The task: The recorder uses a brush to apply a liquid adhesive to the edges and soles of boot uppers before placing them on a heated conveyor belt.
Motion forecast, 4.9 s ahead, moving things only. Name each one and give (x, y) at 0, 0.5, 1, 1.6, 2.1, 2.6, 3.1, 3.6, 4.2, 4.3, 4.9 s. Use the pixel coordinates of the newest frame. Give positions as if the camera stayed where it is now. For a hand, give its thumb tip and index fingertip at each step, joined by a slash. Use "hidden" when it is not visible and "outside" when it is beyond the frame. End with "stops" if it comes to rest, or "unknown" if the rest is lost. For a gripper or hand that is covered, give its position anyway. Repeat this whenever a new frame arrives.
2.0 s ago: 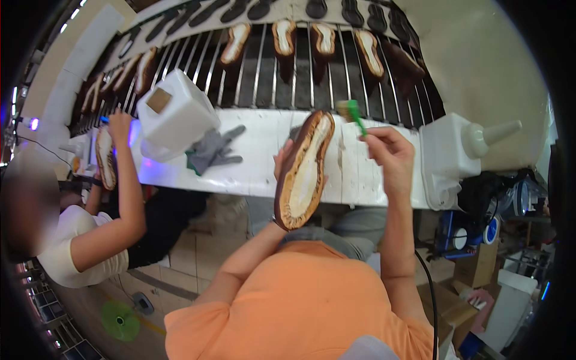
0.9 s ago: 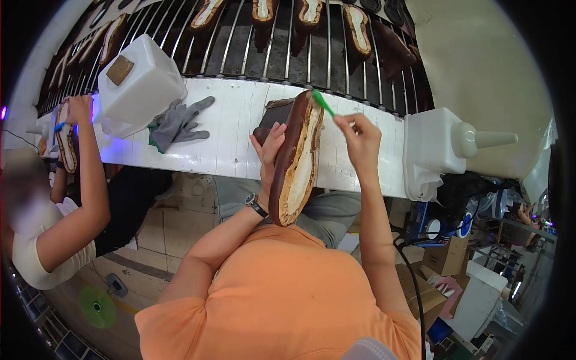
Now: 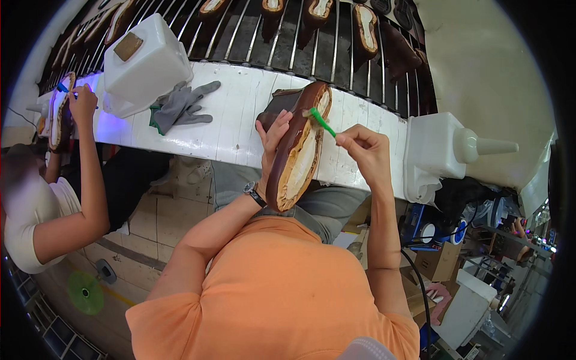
green adhesive brush: (325, 125) (321, 126) (315, 147) (299, 179) (331, 107) (347, 118) (420, 196) (413, 198) (399, 115) (382, 122) (386, 78)
brown leather boot upper: (297, 146) (292, 143) (290, 138) (292, 144) (312, 107) (311, 86) (249, 72) (237, 92) (306, 107) (318, 108) (340, 120)
left hand: (308, 153)/(289, 123) (308, 154)/(283, 120) (306, 151)/(280, 106) (298, 172)/(314, 118) (297, 143)/(326, 108) (284, 110)/(309, 90) (228, 53)/(252, 52) (242, 84)/(257, 83) (284, 73)/(312, 81) (300, 72)/(319, 80) (343, 127)/(332, 75)
right hand: (339, 139)/(340, 144) (336, 143)/(338, 143) (329, 153)/(331, 152) (329, 182)/(333, 177) (352, 121)/(359, 117) (374, 126)/(382, 122) (418, 207)/(420, 210) (412, 207)/(413, 206) (403, 137)/(405, 131) (391, 135)/(396, 129) (396, 96)/(399, 94)

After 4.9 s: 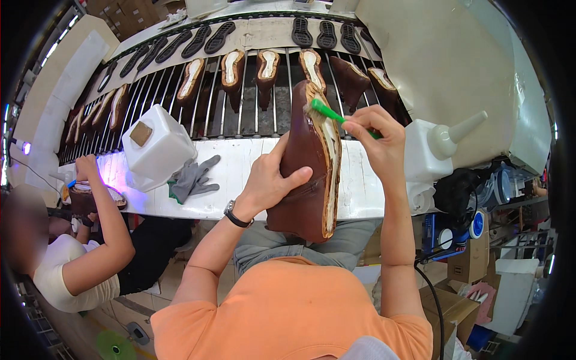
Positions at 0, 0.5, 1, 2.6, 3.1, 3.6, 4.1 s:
green adhesive brush: (333, 115) (340, 83) (332, 137) (336, 175) (328, 178) (327, 177) (355, 187)
brown leather boot upper: (309, 164) (310, 160) (300, 164) (295, 165) (303, 201) (301, 214) (300, 216)
left hand: (309, 168)/(295, 128) (313, 173)/(295, 124) (296, 146)/(296, 125) (285, 129)/(299, 132) (315, 161)/(342, 178) (325, 196)/(355, 222) (319, 197)/(344, 225)
right hand: (346, 127)/(349, 124) (356, 96)/(362, 100) (353, 141)/(357, 136) (351, 173)/(356, 167) (339, 176)/(343, 166) (335, 177)/(336, 168) (359, 177)/(357, 168)

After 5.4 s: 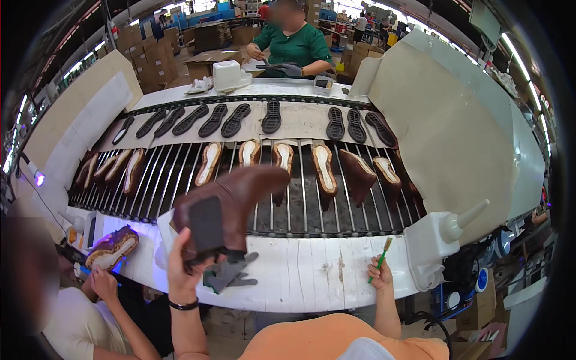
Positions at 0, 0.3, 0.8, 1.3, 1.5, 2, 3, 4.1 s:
green adhesive brush: (381, 259) (382, 262) (393, 263) (390, 264) (390, 265) (382, 258) (430, 282) (330, 304)
brown leather boot upper: (223, 209) (153, 128) (169, 160) (171, 165) (160, 176) stops
brown leather boot upper: (209, 164) (209, 164) (209, 164) (209, 164) (209, 164) (194, 151) (307, 264) (317, 287)
left hand: (181, 232)/(198, 226) (136, 140)/(147, 138) (166, 170)/(163, 171) (171, 185)/(163, 182) (210, 173)/(190, 167) (195, 131)/(180, 118) (306, 283)/(302, 267) (327, 294)/(310, 279)
right hand: (384, 258)/(378, 258) (385, 260)/(379, 262) (391, 263)/(387, 265) (389, 263)/(385, 265) (389, 263)/(384, 265) (379, 263)/(374, 264) (435, 290)/(436, 290) (338, 306)/(339, 302)

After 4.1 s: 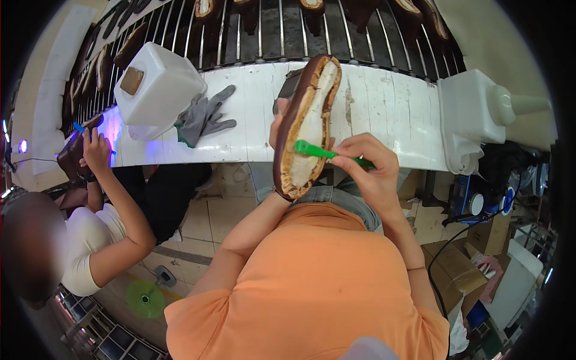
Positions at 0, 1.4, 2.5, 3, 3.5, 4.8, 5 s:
green adhesive brush: (322, 153) (341, 118) (327, 99) (321, 63) (387, 114) (473, 122) (378, 86)
brown leather boot upper: (306, 126) (319, 129) (318, 106) (316, 78) (286, 63) (269, 94) (304, 101)
left hand: (320, 138)/(293, 111) (337, 140)/(306, 118) (324, 148)/(333, 85) (295, 110)/(328, 72) (281, 90)/(284, 63) (244, 76)/(280, 78) (266, 69)/(300, 66)
right hand: (335, 160)/(336, 152) (357, 130)/(359, 129) (356, 103)/(364, 92) (354, 59)/(363, 48) (395, 124)/(400, 119) (471, 131)/(462, 125) (396, 103)/(397, 92)

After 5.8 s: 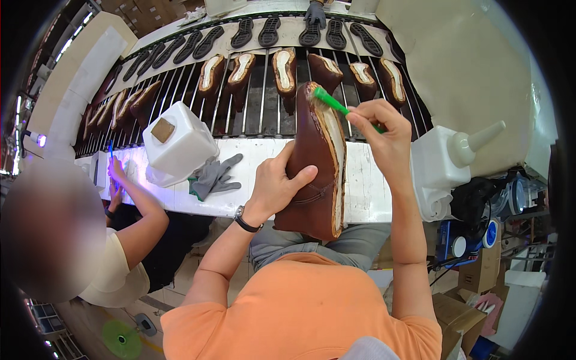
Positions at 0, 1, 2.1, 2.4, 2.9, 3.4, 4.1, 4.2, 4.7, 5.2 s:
green adhesive brush: (335, 103) (347, 148) (347, 199) (345, 201) (342, 193) (327, 178) (410, 185) (399, 192) (387, 192) (392, 194)
brown leather boot upper: (316, 164) (316, 167) (314, 169) (319, 191) (324, 220) (323, 220) (288, 182) (279, 177) (262, 157) (171, 50)
left hand: (314, 167)/(302, 142) (307, 152)/(313, 146) (299, 135)/(312, 144) (315, 151)/(329, 161) (343, 208)/(356, 228) (334, 198)/(360, 220) (291, 156)/(288, 153) (278, 172)/(263, 155) (261, 186)/(246, 166) (156, 55)/(163, 58)
right hand: (352, 116)/(353, 114) (364, 148)/(369, 145) (363, 196)/(365, 190) (360, 198)/(361, 188) (354, 189)/(352, 181) (346, 177)/(347, 170) (405, 185)/(400, 184) (395, 192)/(389, 196) (390, 190)/(385, 191) (395, 192)/(390, 191)

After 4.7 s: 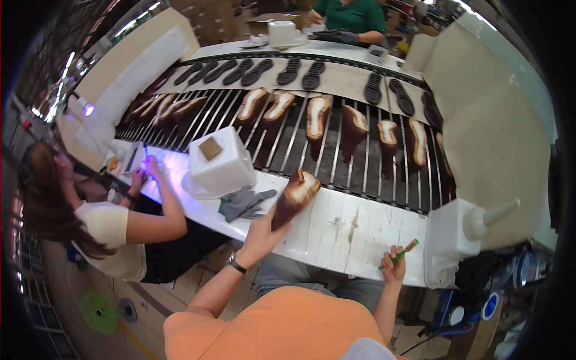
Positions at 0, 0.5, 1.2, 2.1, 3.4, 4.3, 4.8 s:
green adhesive brush: (400, 254) (404, 257) (410, 263) (397, 247) (426, 270) (442, 281) (451, 279)
brown leather boot upper: (294, 198) (235, 75) (215, 111) (215, 111) (215, 111) hidden hidden
brown leather boot upper: (276, 112) (276, 112) (276, 112) (276, 112) (322, 195) (320, 222) (296, 212)
left hand: (287, 225)/(279, 203) (220, 75)/(225, 80) (197, 143)/(193, 138) (262, 137)/(267, 111) (305, 207)/(293, 183) (322, 198)/(310, 201) (309, 222)/(294, 201)
right hand: (403, 253)/(398, 253) (407, 255)/(403, 254) (411, 262)/(407, 261) (397, 251)/(391, 249) (419, 278)/(419, 274) (442, 292)/(441, 293) (450, 280)/(448, 278)

